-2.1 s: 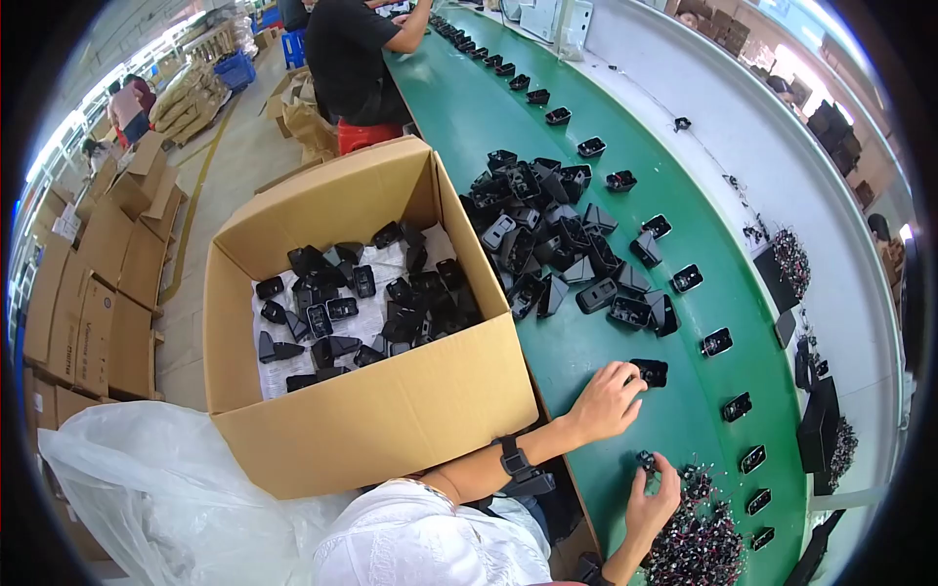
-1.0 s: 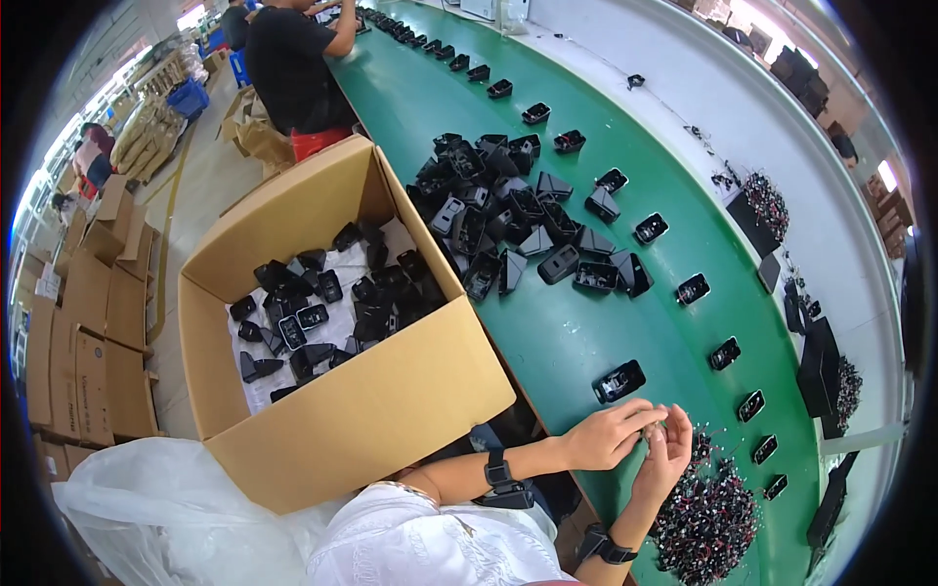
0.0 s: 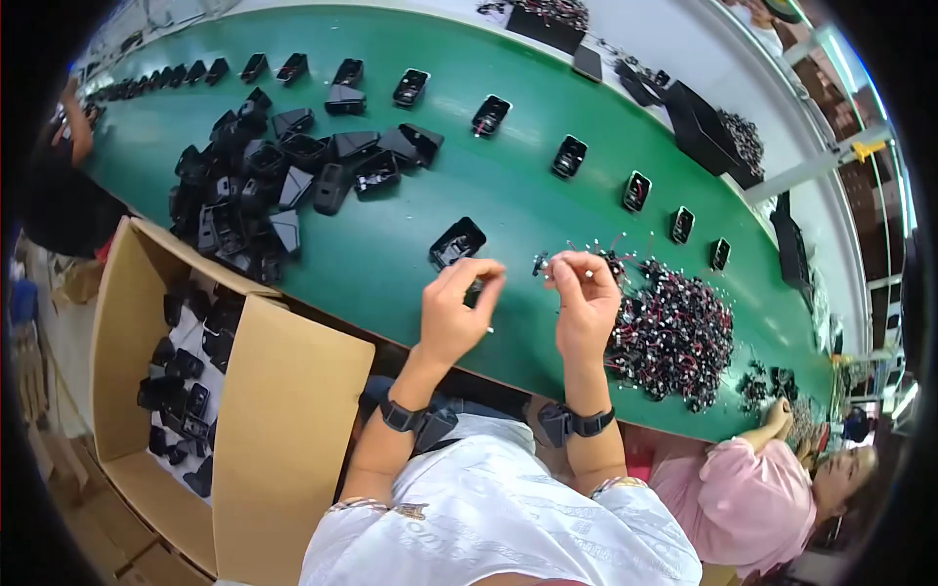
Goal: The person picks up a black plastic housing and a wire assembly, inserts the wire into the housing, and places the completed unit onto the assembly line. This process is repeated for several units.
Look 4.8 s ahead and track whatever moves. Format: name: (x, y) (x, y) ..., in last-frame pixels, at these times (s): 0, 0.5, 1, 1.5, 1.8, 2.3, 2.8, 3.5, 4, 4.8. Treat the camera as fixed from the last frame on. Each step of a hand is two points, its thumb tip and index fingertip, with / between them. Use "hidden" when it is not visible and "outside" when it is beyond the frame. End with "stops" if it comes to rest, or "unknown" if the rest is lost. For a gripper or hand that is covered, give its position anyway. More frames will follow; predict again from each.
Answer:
black plastic housing: (457, 243) (457, 243) (457, 243) (480, 250) (504, 248) (489, 283) (487, 304) (489, 322) (496, 332) (521, 327)
small wire assembly: (542, 265) (522, 282) (516, 290) (500, 298) (486, 292) (535, 312) (499, 330) (494, 342) (493, 344) (538, 332)
small wire assembly: (476, 287) (484, 306) stops
left hand: (498, 278)/(495, 265) (513, 288)/(514, 264) (509, 310)/(504, 293) (466, 285)/(464, 241) (489, 282)/(485, 243) (500, 319)/(481, 240) (500, 344)/(492, 256) (502, 363)/(493, 275) (508, 388)/(499, 286) (528, 364)/(538, 285)
right hand: (559, 266)/(562, 257) (538, 287)/(544, 276) (527, 300)/(531, 290) (509, 305)/(512, 299) (498, 301)/(499, 298) (539, 322)/(548, 310) (509, 336)/(517, 325) (506, 347)/(507, 333) (505, 360)/(503, 341) (528, 374)/(532, 332)

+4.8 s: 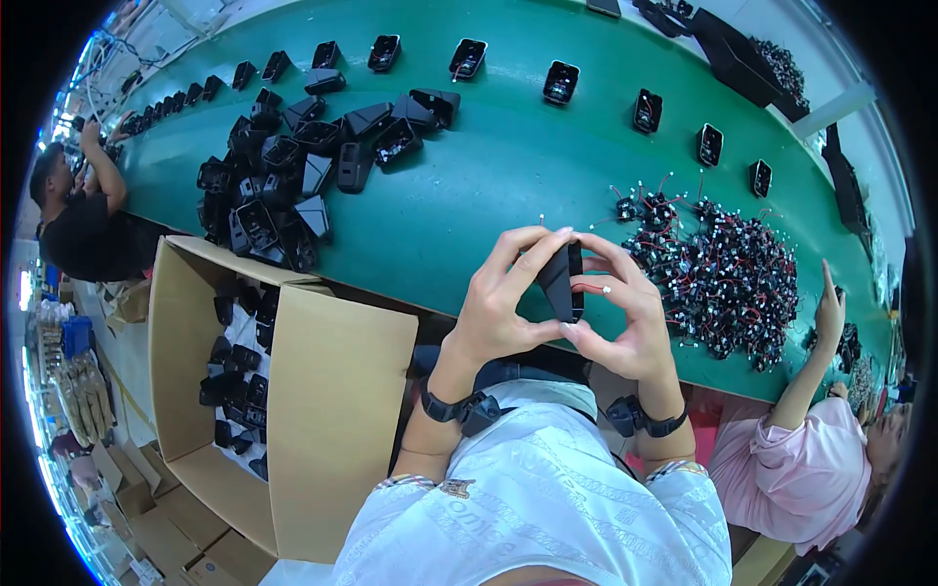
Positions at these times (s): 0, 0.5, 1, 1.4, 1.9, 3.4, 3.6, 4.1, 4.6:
black plastic housing: (561, 281) (569, 281) (806, 186) (789, 209) (797, 220) (784, 205) stops
black plastic housing: (396, 144) (396, 144) (396, 144) (396, 144) (396, 144) (396, 144) (418, 177) (437, 200) (494, 245)
small wire assembly: (527, 263) (527, 263) (527, 263) (527, 263) (527, 263) (506, 258) (526, 253) (551, 230) (556, 242)
left hand: (572, 321)/(570, 234) (566, 315)/(575, 235) (506, 254)/(496, 219) (480, 229)/(470, 204) (440, 155)/(420, 130) (390, 153)/(359, 120) (436, 182)/(416, 146) (454, 205)/(432, 162) (517, 257)/(465, 208)
right hand: (571, 333)/(571, 286) (578, 333)/(578, 290) (799, 201)/(806, 191) (781, 224)/(787, 214) (791, 235)/(797, 219) (506, 282)/(512, 255) (519, 269)/(524, 250) (547, 246)/(558, 206) (587, 242)/(584, 234)

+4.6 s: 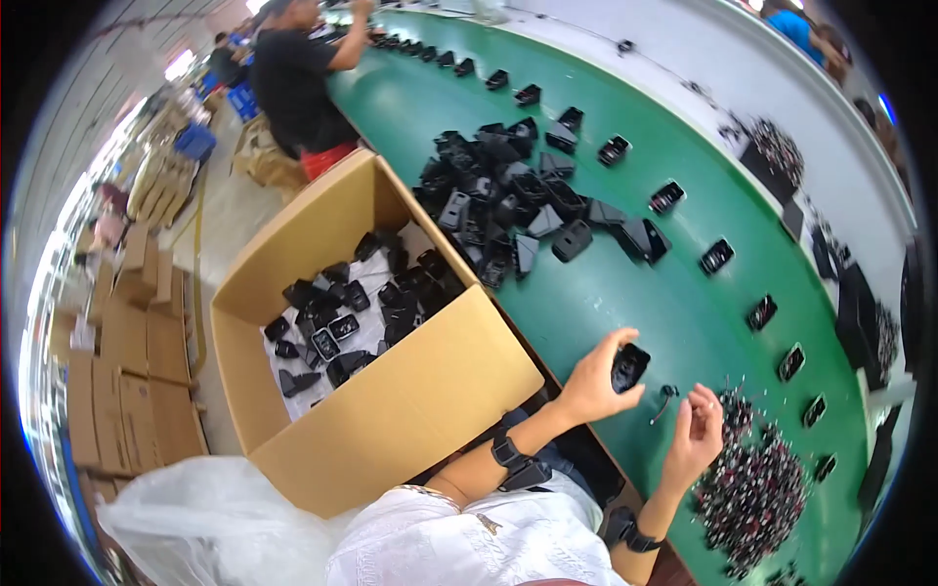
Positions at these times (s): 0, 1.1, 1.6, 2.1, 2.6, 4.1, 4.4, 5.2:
black plastic housing: (630, 368) (644, 391) (647, 408) (644, 420) (639, 393) (634, 407) (638, 410) (846, 465)
small wire assembly: (668, 393) (671, 393) (652, 411) (646, 420) (670, 393) stops
left hand: (639, 386)/(631, 330) (653, 419)/(666, 360) (638, 440)/(670, 371) (635, 444)/(671, 381) (629, 429)/(648, 360) (625, 443)/(658, 371) (627, 439)/(662, 377) (638, 399)/(658, 362)
right hand: (687, 406)/(689, 398) (673, 414)/(677, 410) (657, 418)/(664, 412) (655, 420)/(661, 413) (666, 426)/(672, 422) (639, 442)/(652, 417) (632, 443)/(646, 419) (832, 466)/(839, 468)

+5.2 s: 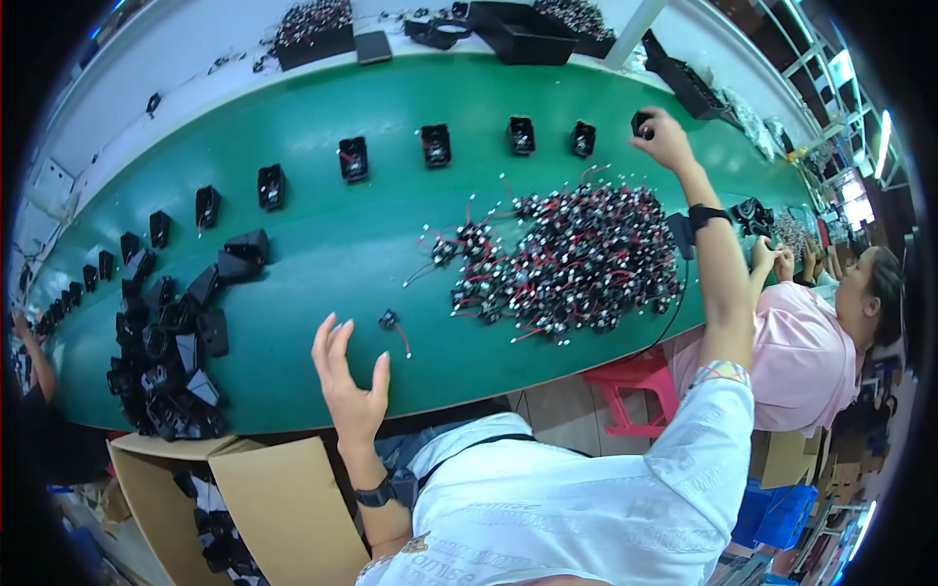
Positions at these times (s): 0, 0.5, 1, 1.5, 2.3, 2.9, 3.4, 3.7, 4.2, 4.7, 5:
black plastic housing: (643, 126) (638, 142) (635, 141) (613, 145) stops
black plastic housing: hidden hidden hidden (226, 280) (294, 324) (321, 364) (345, 373) (358, 369) (363, 392) (375, 405) (366, 412)
black plastic housing: hidden hidden hidden (235, 266) (297, 295) (321, 342) (330, 325) stops
small wire assembly: (388, 319) (388, 319) (388, 319) (388, 319) (388, 319) (392, 327) (370, 366) (371, 393) (365, 405) (369, 416) (357, 425)
left hand: (381, 357)/(348, 324) (369, 358)/(346, 329) (374, 355)/(351, 329) (244, 276)/(210, 260) (311, 325)/(271, 311) (321, 384)/(312, 369) (334, 397)/(332, 375) (367, 400)/(350, 389) (406, 412)/(354, 380) (407, 418)/(358, 359) (403, 432)/(345, 372)
right hand: (631, 141)/(641, 134) (632, 159)/(637, 150) (637, 157)/(641, 142) (476, 341)/(456, 312) (410, 333)/(398, 311) (405, 323)/(394, 315) (385, 365)/(379, 355) (389, 387)/(388, 376) (388, 398)/(383, 391) (394, 407)/(384, 401) (398, 424)/(378, 413)

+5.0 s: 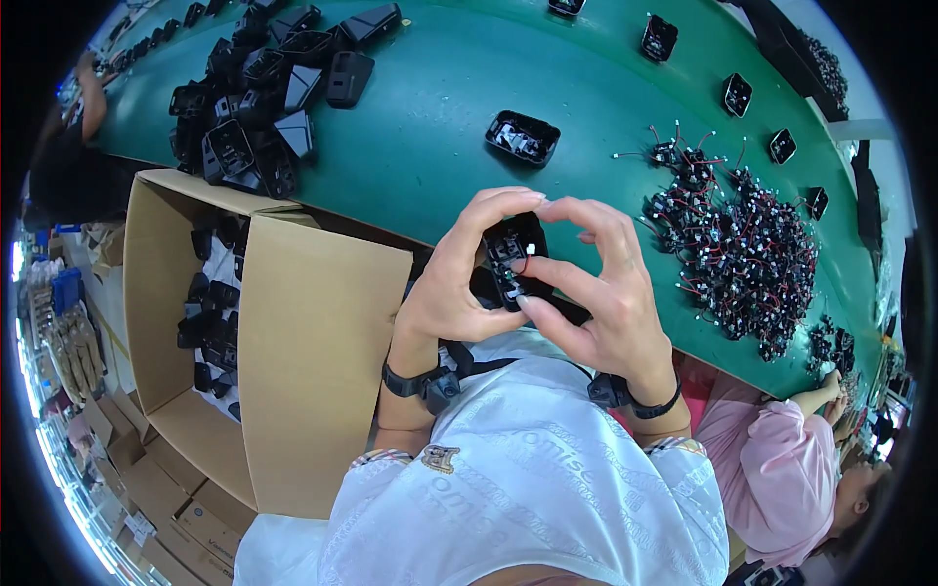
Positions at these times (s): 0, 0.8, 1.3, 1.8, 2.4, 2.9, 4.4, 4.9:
black plastic housing: (516, 258) (598, 280) (598, 250) (786, 203) (830, 229) stops
small wire assembly: (513, 268) (660, 284) (646, 255) hidden hidden hidden hidden hidden
left hand: (534, 306)/(536, 198) (619, 341)/(613, 233) (622, 292)/(602, 213) (583, 259)/(582, 194) (463, 178)/(457, 156) (458, 189)/(455, 168) (522, 149)/(470, 100) outside
right hand: (539, 295)/(533, 268) (611, 348)/(600, 292) (645, 281)/(588, 242) (782, 250)/(792, 222) (819, 237)/(824, 237) (816, 239)/(823, 233) outside outside

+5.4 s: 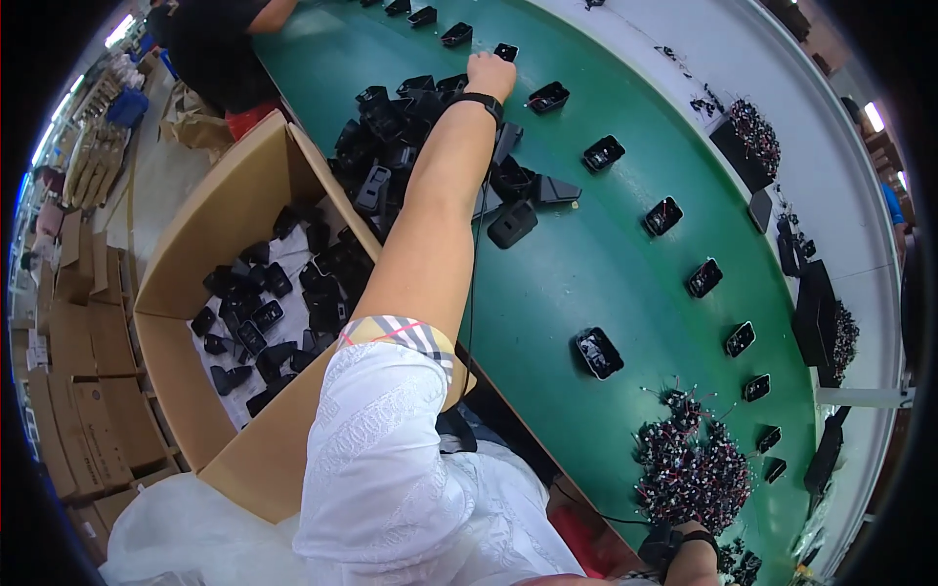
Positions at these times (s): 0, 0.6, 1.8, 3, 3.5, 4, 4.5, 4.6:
black plastic housing: (504, 54) (613, 79) (617, 429) (582, 426) stops
small wire assembly: hidden hidden hidden (655, 447) (634, 440) (631, 445) (598, 446) (600, 446)
left hand: (499, 85)/(497, 78) (634, 111)/(606, 88) (627, 449)/(643, 416) (571, 464)/(604, 397) (568, 466)/(602, 399) (578, 463)/(603, 393) (574, 456)/(608, 396) (575, 456)/(608, 396)

